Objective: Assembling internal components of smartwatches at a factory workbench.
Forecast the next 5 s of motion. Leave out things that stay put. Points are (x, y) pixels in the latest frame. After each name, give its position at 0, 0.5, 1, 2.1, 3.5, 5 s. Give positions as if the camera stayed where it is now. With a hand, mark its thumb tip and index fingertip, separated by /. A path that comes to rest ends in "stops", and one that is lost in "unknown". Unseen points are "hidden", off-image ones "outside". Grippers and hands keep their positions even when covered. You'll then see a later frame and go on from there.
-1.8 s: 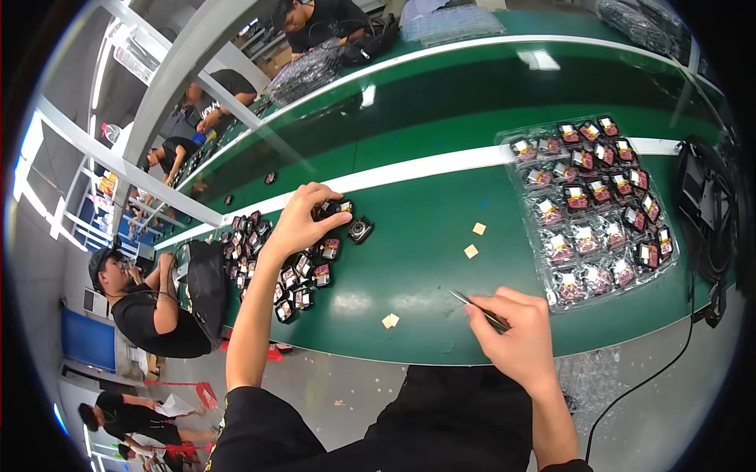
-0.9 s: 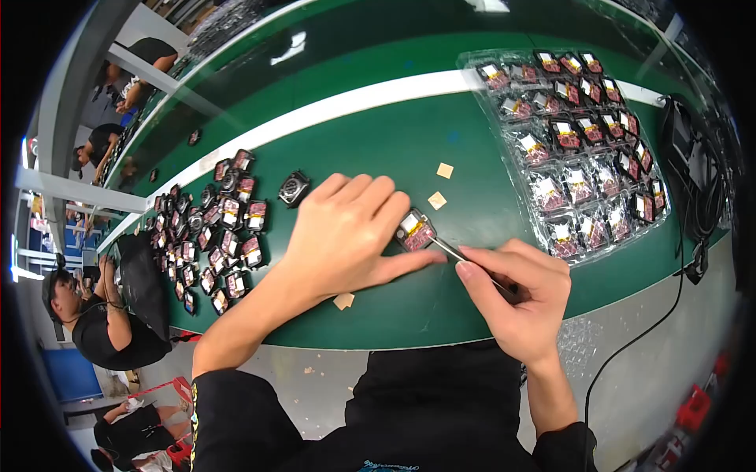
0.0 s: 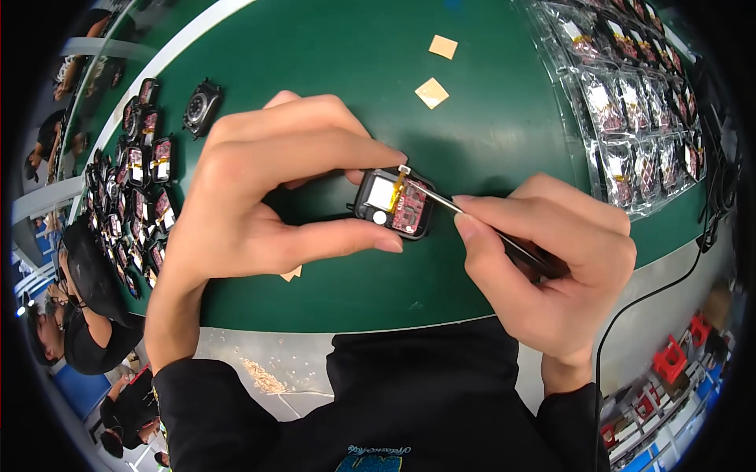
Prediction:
metal tweezers: (470, 219) (467, 211) (460, 213) (454, 222) (427, 211) (474, 205)
open black smartwatch case with red circuit board: (395, 202) (392, 200) (393, 200) (379, 214) (381, 213) outside
left hand: (371, 253)/(386, 157) (364, 260)/(383, 149) (365, 256)/(380, 150) (354, 276)/(373, 170) (363, 258)/(385, 167) outside
right hand: (477, 223)/(469, 202) (476, 219)/(465, 196) (471, 219)/(463, 187) (469, 230)/(454, 207) (457, 235)/(453, 219) (464, 210)/(463, 188)

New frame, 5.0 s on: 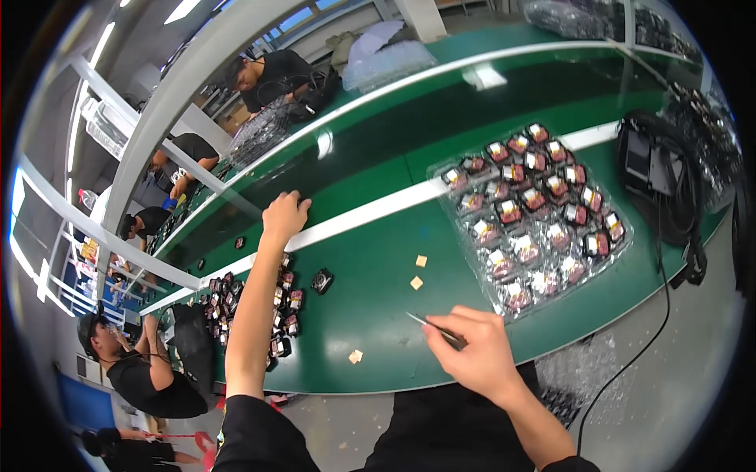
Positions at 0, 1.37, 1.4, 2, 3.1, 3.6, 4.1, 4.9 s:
open black smartwatch case with red circuit board: hidden (382, 291) (382, 291) (389, 291) (401, 328) stops
left hand: (309, 202)/(299, 201) (259, 450)/(263, 429) (258, 451)/(262, 430) (397, 308)/(384, 273) (395, 356)/(403, 311) (393, 358)/(400, 311) (393, 355)/(401, 308) (393, 349)/(397, 308)

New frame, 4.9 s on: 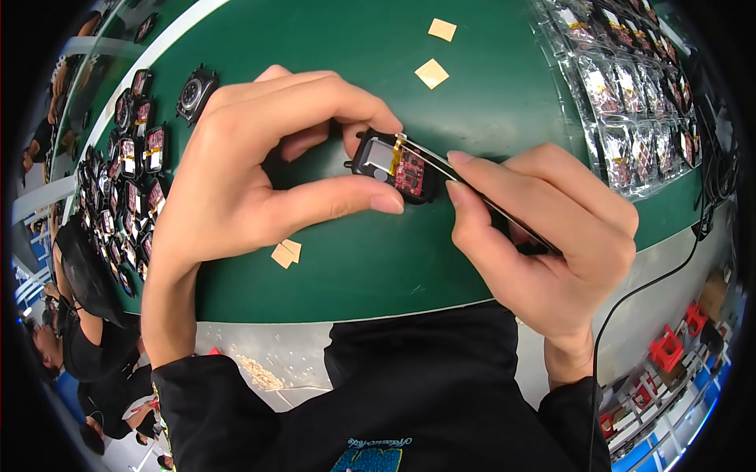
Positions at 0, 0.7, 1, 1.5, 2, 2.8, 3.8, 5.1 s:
metal tweezers: (467, 186) (466, 187) (464, 190) (463, 196) (479, 190) (441, 194) (487, 193) (470, 191)
open black smartwatch case with red circuit board: (395, 166) (380, 178) (378, 180) (378, 188) (381, 179) (654, 102) (657, 92) (657, 92)
open black smartwatch case with red circuit board: hidden hidden hidden hidden hidden hidden (343, 79) (392, 184)
left hand: (369, 220)/(376, 127) (354, 253)/(373, 136) (355, 255)/(373, 139) (356, 244)/(364, 155) (360, 220)/(384, 132) (636, 102)/(653, 79) (339, 110)/(393, 29) (367, 245)/(388, 133)
right hand: (472, 186)/(463, 155) (469, 198)/(461, 173) (468, 199)/(457, 174) (469, 204)/(454, 180) (480, 198)/(486, 178) (438, 203)/(434, 185) (475, 193)/(478, 166) (475, 196)/(464, 175)

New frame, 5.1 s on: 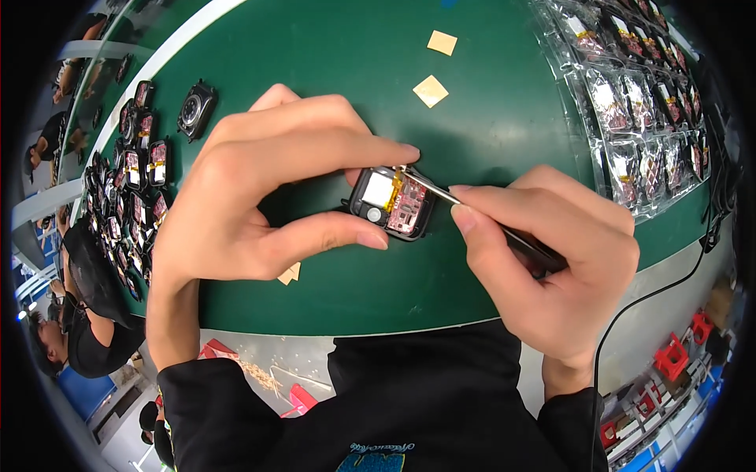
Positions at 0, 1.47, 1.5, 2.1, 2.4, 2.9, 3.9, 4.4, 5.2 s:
metal tweezers: (470, 210) (465, 217) (465, 215) (466, 225) (469, 224) (433, 210) hidden hidden (442, 196)
open black smartwatch case with red circuit board: (392, 202) (384, 206) (384, 206) (383, 211) (381, 206) (377, 205) (674, 152) (681, 162) (681, 162)
left hand: (366, 262)/(388, 149) (367, 269)/(376, 161) (367, 268)/(374, 163) (365, 270)/(375, 174) (358, 261)/(372, 171) (350, 254)/(374, 168) (651, 158)/(679, 130) unknown
right hand: (476, 214)/(464, 194) (471, 225)/(459, 202) (470, 225)/(458, 202) (469, 227)/(457, 206) (470, 226)/(460, 206) (458, 232)/(455, 222) (406, 203)/(416, 197) (386, 197)/(402, 183) (424, 214)/(423, 198)

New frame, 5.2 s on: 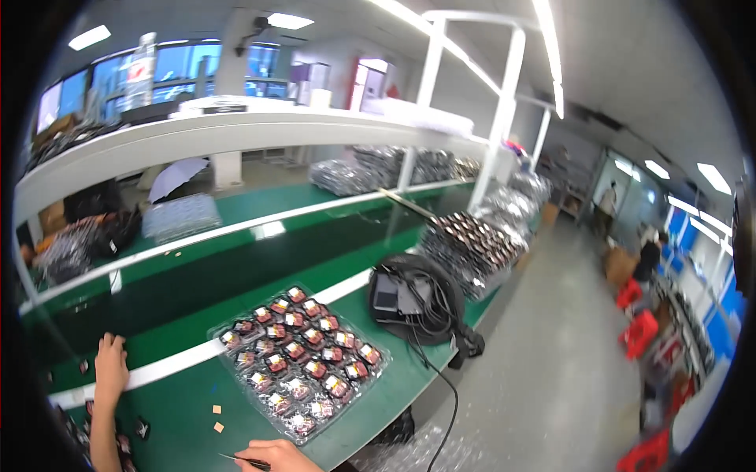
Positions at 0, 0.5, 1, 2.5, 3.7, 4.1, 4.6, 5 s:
metal tweezers: (244, 460) (257, 450) (254, 458) (250, 459) (251, 463) stops
open black smartwatch case with red circuit board: hidden (202, 423) (206, 446) (223, 460) (220, 465) stops
left hand: (120, 358)/(119, 346) (204, 437)/(204, 409) (212, 469)/(202, 430) outside/(214, 446) outside/(214, 453) stops
right hand: (239, 467)/(239, 464) (250, 454)/(246, 446) (249, 459)/(243, 448) (256, 462)/(240, 449) (258, 464)/(245, 457) stops

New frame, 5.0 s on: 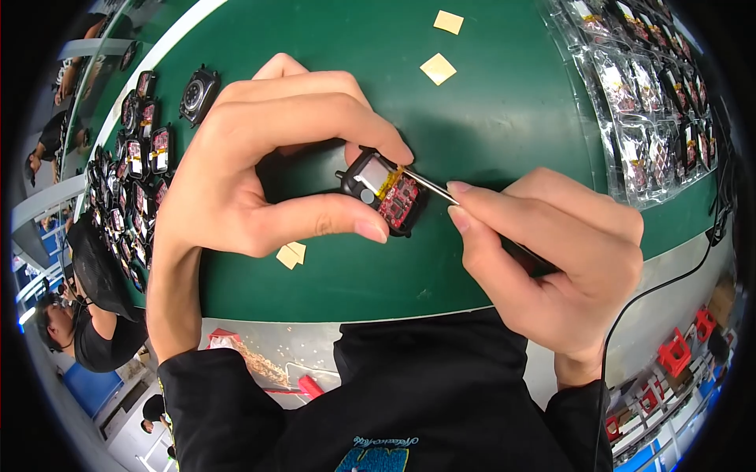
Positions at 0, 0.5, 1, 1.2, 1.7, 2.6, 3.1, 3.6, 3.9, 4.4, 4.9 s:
metal tweezers: (458, 203) (446, 192) (475, 177) (460, 171) (445, 185) (499, 215) (498, 202) (467, 184) (458, 181) (455, 182) (441, 173)
open black smartwatch case with red circuit board: (384, 191) (382, 184) (383, 179) (334, 129) (639, 86) (648, 84) stops
open black smartwatch case with red circuit board: hidden hidden outside outside outside (390, 51) (346, 138) (368, 168) stops
left hand: (366, 259)/(381, 151) (362, 251)/(377, 148) (365, 219)/(385, 139) (331, 165)/(325, 88) (612, 99)/(648, 65) (364, 89)/(391, 30) (341, 181)/(353, 93) (359, 228)/(375, 124) (357, 238)/(374, 124) (358, 240)/(371, 124) (359, 236)/(366, 129)
right hand: (475, 210)/(460, 187) (472, 206)/(457, 183) (483, 199)/(491, 174) (468, 195)/(480, 169) (448, 194)/(447, 172) (482, 224)/(491, 194) (491, 204)/(496, 171) (480, 190)/(469, 165) (467, 189)/(447, 163) (464, 186)/(444, 159) (460, 186)/(438, 153)

